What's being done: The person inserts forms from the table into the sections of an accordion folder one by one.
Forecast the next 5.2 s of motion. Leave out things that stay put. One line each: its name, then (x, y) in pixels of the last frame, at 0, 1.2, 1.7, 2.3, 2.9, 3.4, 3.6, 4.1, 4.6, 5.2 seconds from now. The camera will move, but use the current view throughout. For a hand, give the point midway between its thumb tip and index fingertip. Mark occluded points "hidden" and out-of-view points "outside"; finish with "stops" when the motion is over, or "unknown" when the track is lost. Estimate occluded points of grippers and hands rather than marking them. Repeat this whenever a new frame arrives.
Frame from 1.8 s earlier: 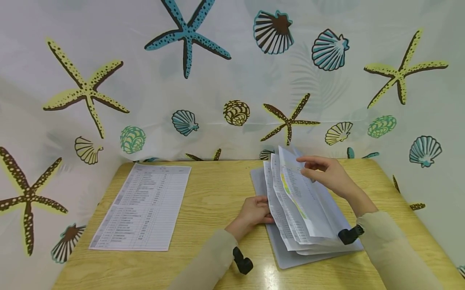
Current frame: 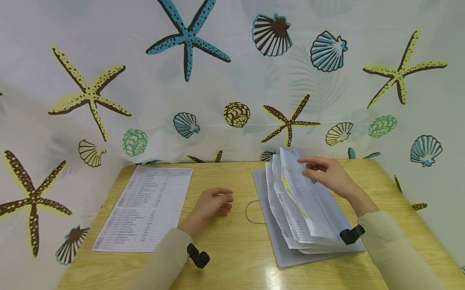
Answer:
white printed form: (147, 208) (147, 208) (147, 208) (148, 208) (153, 210) (164, 208) (168, 207) (186, 207) (202, 209) (223, 212)
left hand: (220, 189) (140, 187) (120, 190) (116, 197) (119, 205) (129, 201) (133, 201) (152, 201) (166, 201) (186, 200)

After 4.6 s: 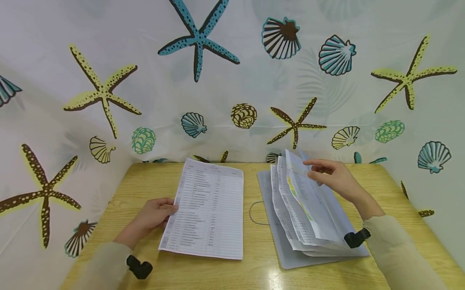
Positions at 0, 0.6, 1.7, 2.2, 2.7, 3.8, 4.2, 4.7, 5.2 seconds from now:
white printed form: (207, 208) (228, 211) (234, 207) (235, 209) (236, 204) (236, 209) (238, 201) (239, 207) (241, 206)
left hand: (172, 199) (191, 199) (197, 194) (199, 194) (198, 191) (200, 191) stops

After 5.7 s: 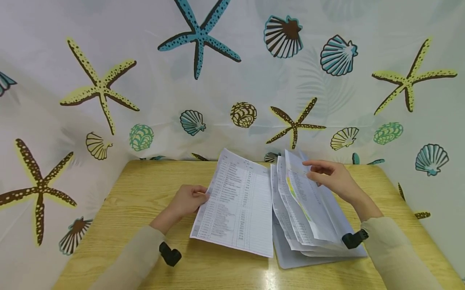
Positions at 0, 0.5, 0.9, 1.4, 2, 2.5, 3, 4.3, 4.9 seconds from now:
white printed form: (238, 203) (235, 208) (227, 222) (230, 226) (230, 214) (224, 208) (237, 201) (241, 198) (242, 193)
left hand: (200, 189) (199, 190) (196, 198) (195, 204) (193, 194) (186, 190) (198, 189) stops

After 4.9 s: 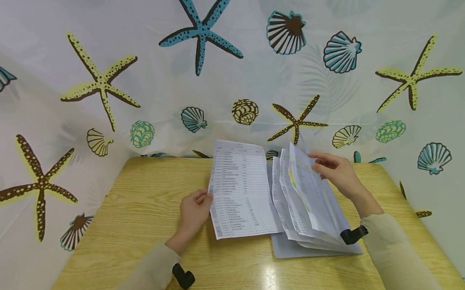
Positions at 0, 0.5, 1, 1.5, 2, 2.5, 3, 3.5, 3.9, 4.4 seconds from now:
white printed form: (243, 191) (243, 199) (241, 196) (244, 196) (249, 209) (247, 204) (242, 210) (226, 212) (223, 220) (226, 220)
left hand: (202, 187) (202, 195) (203, 194) (205, 195) (207, 203) (204, 197) (200, 195) (192, 189) (190, 192) (196, 187)

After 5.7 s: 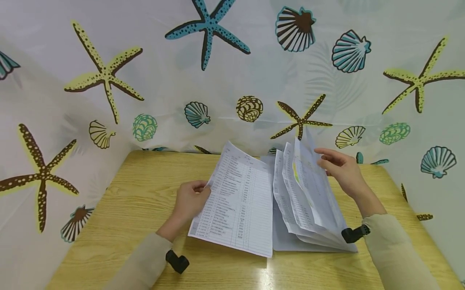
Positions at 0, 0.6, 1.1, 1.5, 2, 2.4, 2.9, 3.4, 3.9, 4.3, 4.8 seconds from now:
white printed form: (238, 201) (236, 201) (243, 201) (242, 194) (248, 197) (252, 195) (255, 197) (258, 201) (259, 203) (259, 198) (262, 201)
left hand: (201, 182) (202, 176) (208, 176) (209, 171) (214, 173) (215, 175) (217, 179) (223, 185) (224, 187) (221, 187) (226, 189)

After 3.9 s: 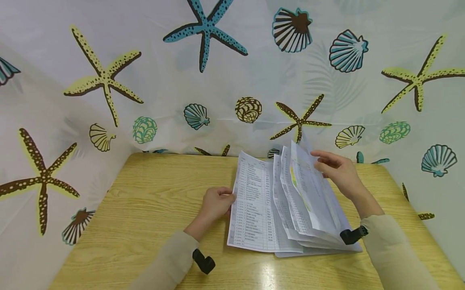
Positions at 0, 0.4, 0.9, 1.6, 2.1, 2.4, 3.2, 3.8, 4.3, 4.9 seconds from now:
white printed form: (259, 204) (259, 199) (262, 201) (265, 204) (266, 205) (268, 205) (271, 206) (273, 208) (276, 213) (274, 213)
left hand: (223, 189) (221, 188) (226, 190) (232, 192) (237, 193) (241, 193) (250, 195) (253, 195) (257, 196) (252, 196)

